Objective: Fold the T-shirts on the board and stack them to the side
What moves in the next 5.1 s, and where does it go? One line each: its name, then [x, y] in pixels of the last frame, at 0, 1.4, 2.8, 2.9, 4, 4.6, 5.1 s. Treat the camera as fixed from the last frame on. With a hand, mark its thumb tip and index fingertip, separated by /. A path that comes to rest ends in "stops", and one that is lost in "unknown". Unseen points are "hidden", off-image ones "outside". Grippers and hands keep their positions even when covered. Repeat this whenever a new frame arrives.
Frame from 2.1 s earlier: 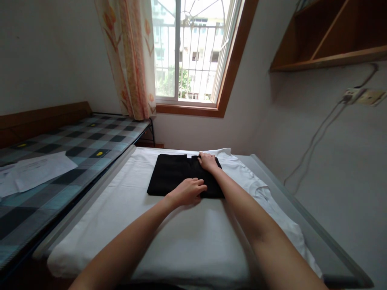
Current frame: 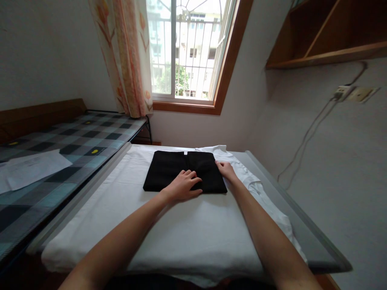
left hand: [202, 191]/[202, 182] [201, 190]/[202, 181] [184, 177]/[187, 168] [184, 177]/[187, 168] [189, 173]/[191, 166] [185, 173]/[188, 166] [198, 182]/[201, 168]
right hand: [216, 160]/[216, 169] [213, 160]/[213, 163] [212, 163]/[213, 159] [212, 163]/[213, 158] [212, 163]/[214, 159] [212, 163]/[214, 159] [212, 161]/[215, 155]

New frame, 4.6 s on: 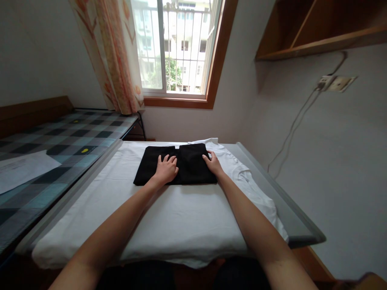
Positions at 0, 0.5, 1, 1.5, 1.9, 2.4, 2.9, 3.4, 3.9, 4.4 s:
black T-shirt: [176, 164] [177, 164] [182, 164] [181, 164] [181, 164] [181, 164] [190, 163] [204, 163] [187, 163] [184, 163]
left hand: [177, 167]/[180, 160] [189, 174]/[192, 161] [191, 177]/[192, 166] [187, 179]/[195, 177] [192, 180]/[195, 176] [193, 182]/[194, 169] [189, 172]/[193, 163] [186, 168]/[189, 168] [176, 155]/[174, 153] [173, 158]/[172, 150]
right hand: [203, 156]/[205, 151] [203, 154]/[206, 148] [205, 159]/[210, 153] [206, 157]/[211, 152] [205, 157]/[208, 158] [206, 158]/[209, 156] [214, 152]/[216, 150] [222, 149]/[228, 143] [186, 149]/[189, 146] [193, 156]/[194, 150]

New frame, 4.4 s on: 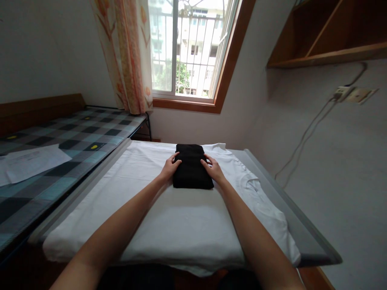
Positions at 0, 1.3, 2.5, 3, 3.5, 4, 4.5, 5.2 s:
black T-shirt: [192, 166] [191, 166] [192, 155] [189, 159] [189, 161] [189, 158] [189, 158] [187, 165]
left hand: [181, 161]/[180, 152] [180, 160]/[177, 158] [189, 161]/[200, 156] [184, 172]/[194, 164] [178, 172]/[189, 162] [172, 165]/[181, 158] [167, 164]/[177, 157] [177, 174]/[176, 169]
right hand: [201, 160]/[202, 154] [202, 163]/[204, 159] [220, 155]/[219, 155] [210, 159]/[211, 163] [210, 164]/[211, 168] [206, 169]/[202, 156] [211, 166]/[206, 161] [206, 178]/[204, 176]

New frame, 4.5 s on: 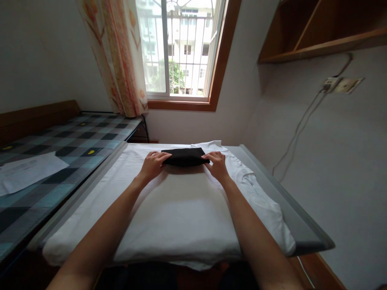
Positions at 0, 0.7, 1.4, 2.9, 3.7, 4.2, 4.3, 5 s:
black T-shirt: [184, 157] [183, 164] stops
left hand: [163, 164]/[173, 157] [173, 174]/[172, 169] unknown
right hand: [206, 163]/[201, 159] [202, 175]/[200, 173] [193, 159]/[192, 163] [188, 160]/[190, 153] [190, 160]/[191, 155] stops

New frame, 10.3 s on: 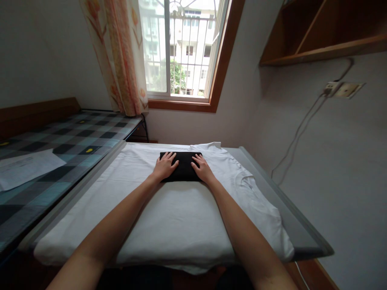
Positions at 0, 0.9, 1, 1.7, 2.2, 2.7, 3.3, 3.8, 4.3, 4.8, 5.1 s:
left hand: [178, 161]/[177, 154] [178, 161]/[177, 153] [178, 161]/[177, 153] [162, 156]/[160, 154] [163, 156]/[161, 154] [163, 156]/[161, 154] [162, 156]/[161, 154] [162, 156]/[161, 154] [162, 156]/[158, 150] [162, 156]/[161, 154] [163, 156]/[163, 152]
right hand: [191, 163]/[190, 157] [191, 163]/[190, 157] [191, 163]/[190, 157] [204, 163]/[201, 161] stops

